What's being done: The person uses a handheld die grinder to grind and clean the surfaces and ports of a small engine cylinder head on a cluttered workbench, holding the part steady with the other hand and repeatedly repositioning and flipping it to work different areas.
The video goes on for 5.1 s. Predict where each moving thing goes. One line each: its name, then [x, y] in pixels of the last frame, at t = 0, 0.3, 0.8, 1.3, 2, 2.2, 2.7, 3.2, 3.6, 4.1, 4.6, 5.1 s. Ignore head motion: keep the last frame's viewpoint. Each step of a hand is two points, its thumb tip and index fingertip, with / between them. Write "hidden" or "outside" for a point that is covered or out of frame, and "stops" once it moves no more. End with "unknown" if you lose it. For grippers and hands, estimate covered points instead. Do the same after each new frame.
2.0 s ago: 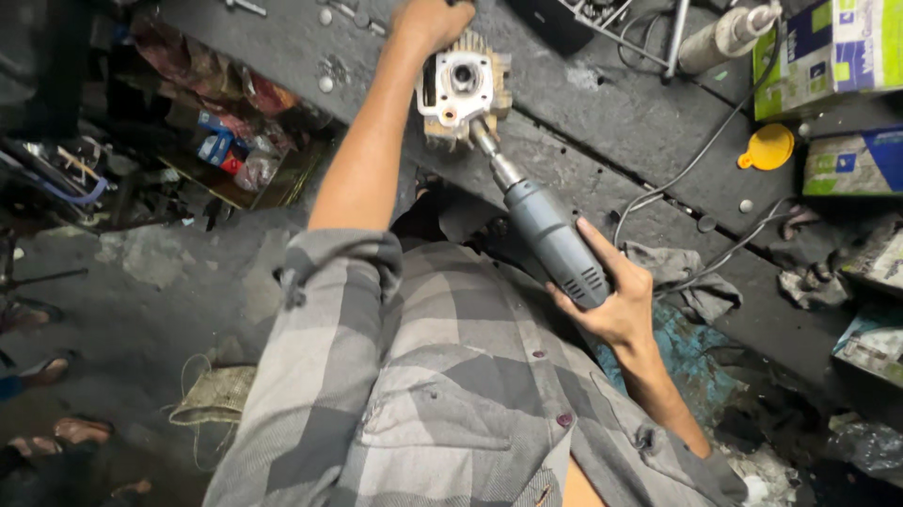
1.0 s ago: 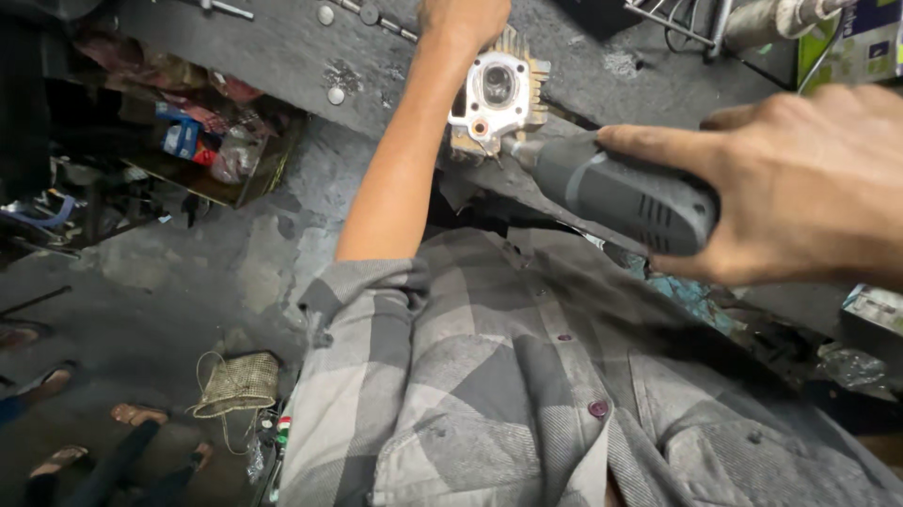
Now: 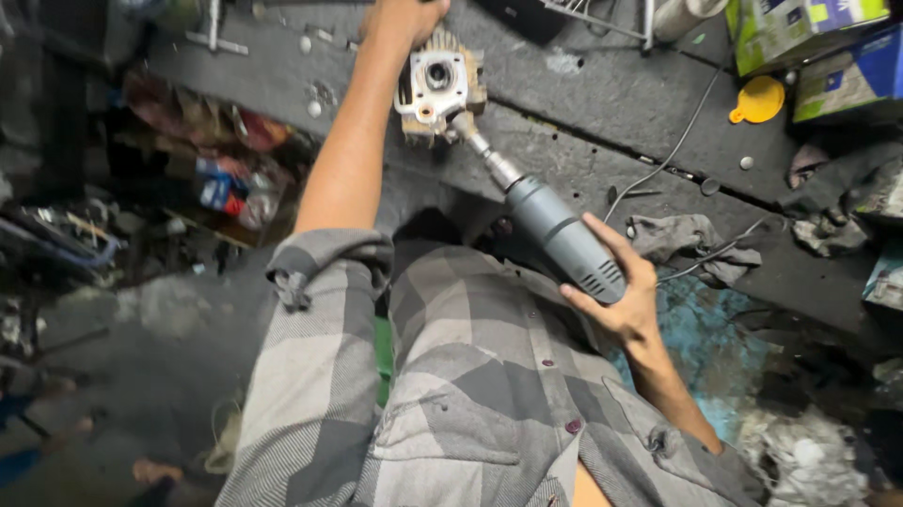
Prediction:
grey corded electric grinder: [557, 232] [523, 230] [524, 169] [549, 201] [486, 240] [468, 235] [486, 230] [481, 230] [485, 229] [496, 224] [462, 239] [451, 240]
finned metal cylinder head with intake pipe: [440, 85] [446, 89] [458, 94] [448, 83] [435, 80] [432, 82] [441, 85] stops
left hand: outside/[411, 1] [447, 2]/[411, 15] outside/[438, 7] outside/[428, 0] outside/[411, 3] outside/[409, 4] [474, 1]/[428, 7] [471, 2]/[425, 3] [475, 6]/[426, 2] [479, 8]/outside [485, 4]/outside [476, 5]/[433, 2]
right hand: [564, 290]/[589, 220] [527, 285]/[553, 212] [538, 235]/[539, 126] [550, 258]/[581, 186] [474, 289]/[520, 228] [462, 292]/[502, 224] [486, 271]/[516, 219] [476, 275]/[512, 220] [480, 270]/[512, 214] [492, 275]/[522, 210] [450, 274]/[489, 226] [439, 285]/[484, 230]

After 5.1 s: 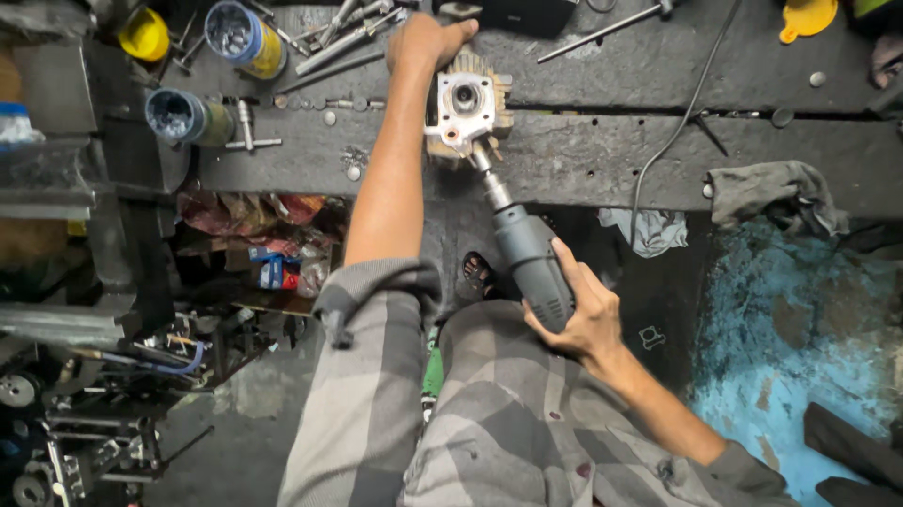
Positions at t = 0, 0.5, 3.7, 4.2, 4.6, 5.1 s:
grey corded electric grinder: [526, 258] [557, 199] [568, 235] [561, 253] [570, 181] [726, 158]
finned metal cylinder head with intake pipe: [467, 107] [469, 110] hidden hidden hidden [470, 125]
right hand: [526, 306]/[558, 238] [583, 271]/[584, 158] [577, 280]/[593, 214] [560, 306]/[587, 224] [610, 246]/[588, 135] [752, 215]/[735, 117]

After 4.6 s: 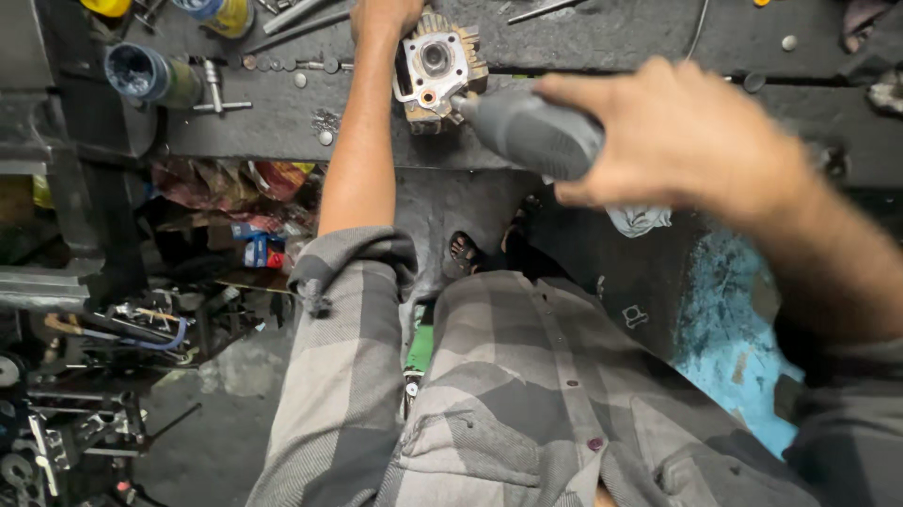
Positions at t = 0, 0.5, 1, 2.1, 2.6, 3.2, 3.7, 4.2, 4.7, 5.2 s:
grey corded electric grinder: [529, 132] [679, 105] [627, 115] [438, 92] [596, 89] [480, 59] [523, 53] [616, 73] [552, 22] [516, 38]
finned metal cylinder head with intake pipe: hidden [441, 87] [454, 99] [432, 128] [450, 109] [442, 121] [435, 111] [406, 59] [395, 45] [400, 50]
right hand: [568, 198]/[548, 85] [702, 161]/[691, 64] [662, 160]/[645, 86] [471, 151]/[458, 66] [629, 152]/[615, 48] [530, 73]/[484, 21] [557, 87]/outside [642, 122]/[635, 41] [585, 70]/outside [570, 59]/outside

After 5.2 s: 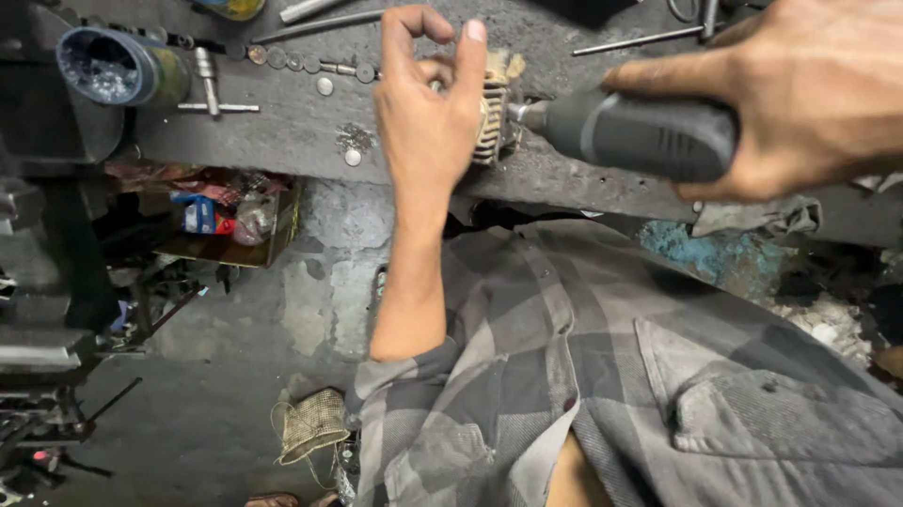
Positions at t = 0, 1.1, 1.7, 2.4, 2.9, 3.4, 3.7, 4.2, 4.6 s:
grey corded electric grinder: [631, 132] [690, 209] [649, 196] [632, 223] [616, 218] [605, 222] [605, 209] [610, 206] [597, 216]
finned metal cylinder head with intake pipe: [491, 111] [434, 113] [438, 98] [486, 100] stops
left hand: [476, 31]/[442, 32] [300, 101]/[295, 83] [314, 128]/[344, 123] [635, 285]/[663, 208] [628, 229]/[613, 194] [613, 231]/[611, 191] [616, 219]/[610, 188] [610, 218]/[606, 180] [607, 217]/[601, 188]
right hand: [696, 183]/[638, 76] [694, 271]/[728, 185] [664, 255]/[677, 173] [622, 254]/[653, 182] [601, 260]/[636, 191] [591, 258]/[631, 191] [593, 248]/[627, 184] [592, 246]/[623, 178] [587, 254]/[619, 183]

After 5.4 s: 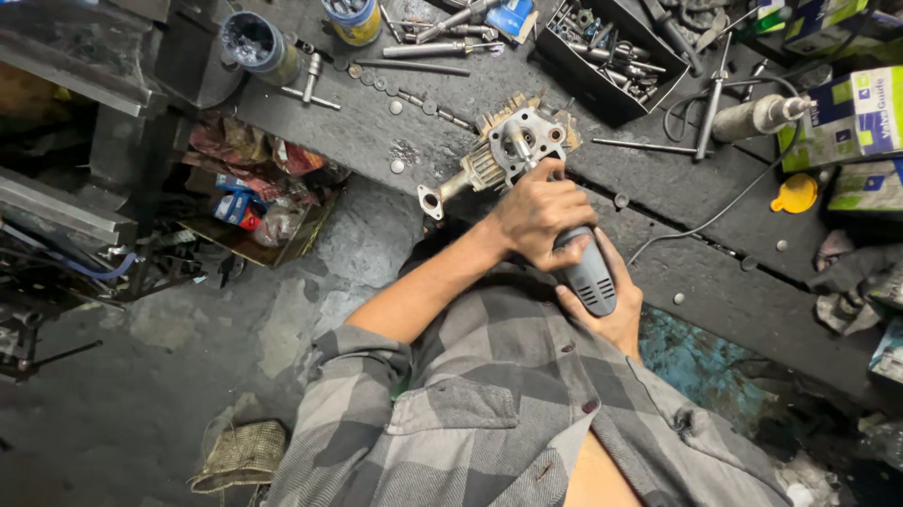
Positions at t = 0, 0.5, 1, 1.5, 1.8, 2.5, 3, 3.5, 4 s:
grey corded electric grinder: [576, 256] [592, 256] [587, 258] [585, 260] [581, 260] [584, 251] [581, 257] [677, 261] [594, 250]
left hand: [590, 244]/[590, 222] [597, 244]/[596, 224] [595, 244]/[593, 224] [597, 241]/[596, 223] [593, 243]/[593, 223] [590, 235]/[589, 217] [582, 237]/[586, 219] [464, 207]/[437, 171] [558, 190]/[572, 160]
right hand: [563, 288]/[605, 232] [571, 287]/[614, 232] [570, 291]/[610, 234] [569, 291]/[612, 236] [569, 292]/[611, 236] [569, 285]/[604, 226] [564, 287]/[597, 228] [671, 310]/[687, 251] [586, 300]/[625, 247]

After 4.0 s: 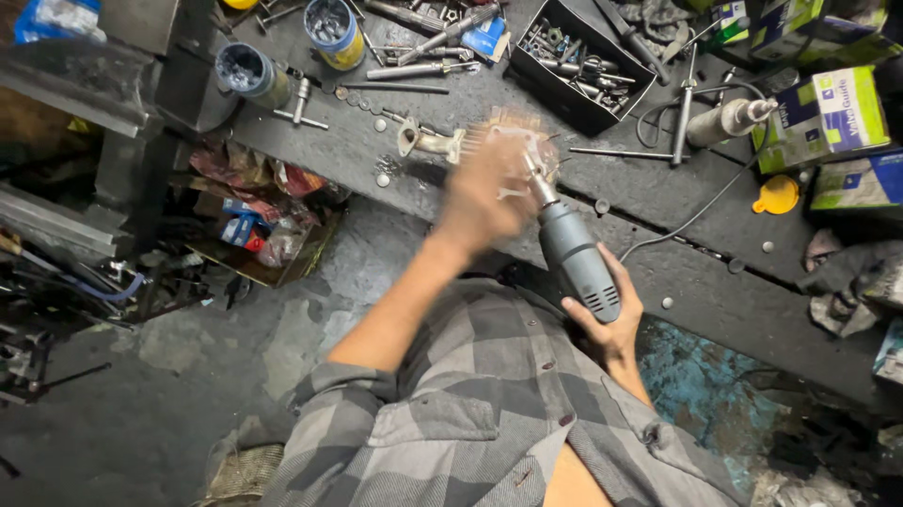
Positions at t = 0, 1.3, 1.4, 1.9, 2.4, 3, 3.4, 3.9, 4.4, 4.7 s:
grey corded electric grinder: [573, 253] [554, 267] [559, 267] [560, 264] [558, 264] [623, 266] [578, 265] [579, 266] [568, 262] [572, 259]
left hand: [528, 192]/[536, 163] [567, 270]/[577, 247] [569, 270]/[578, 249] [567, 266]/[577, 244] [566, 264]/[575, 243] [446, 163]/[427, 143] [562, 252]/[572, 219] [593, 269]/[599, 243] [583, 262]/[590, 242] [585, 260]/[591, 239]
right hand: [567, 303]/[603, 250] [543, 303]/[583, 252] [545, 303]/[585, 253] [546, 299]/[585, 249] [544, 298]/[584, 248] [618, 314]/[647, 257] [563, 303]/[600, 253] stops

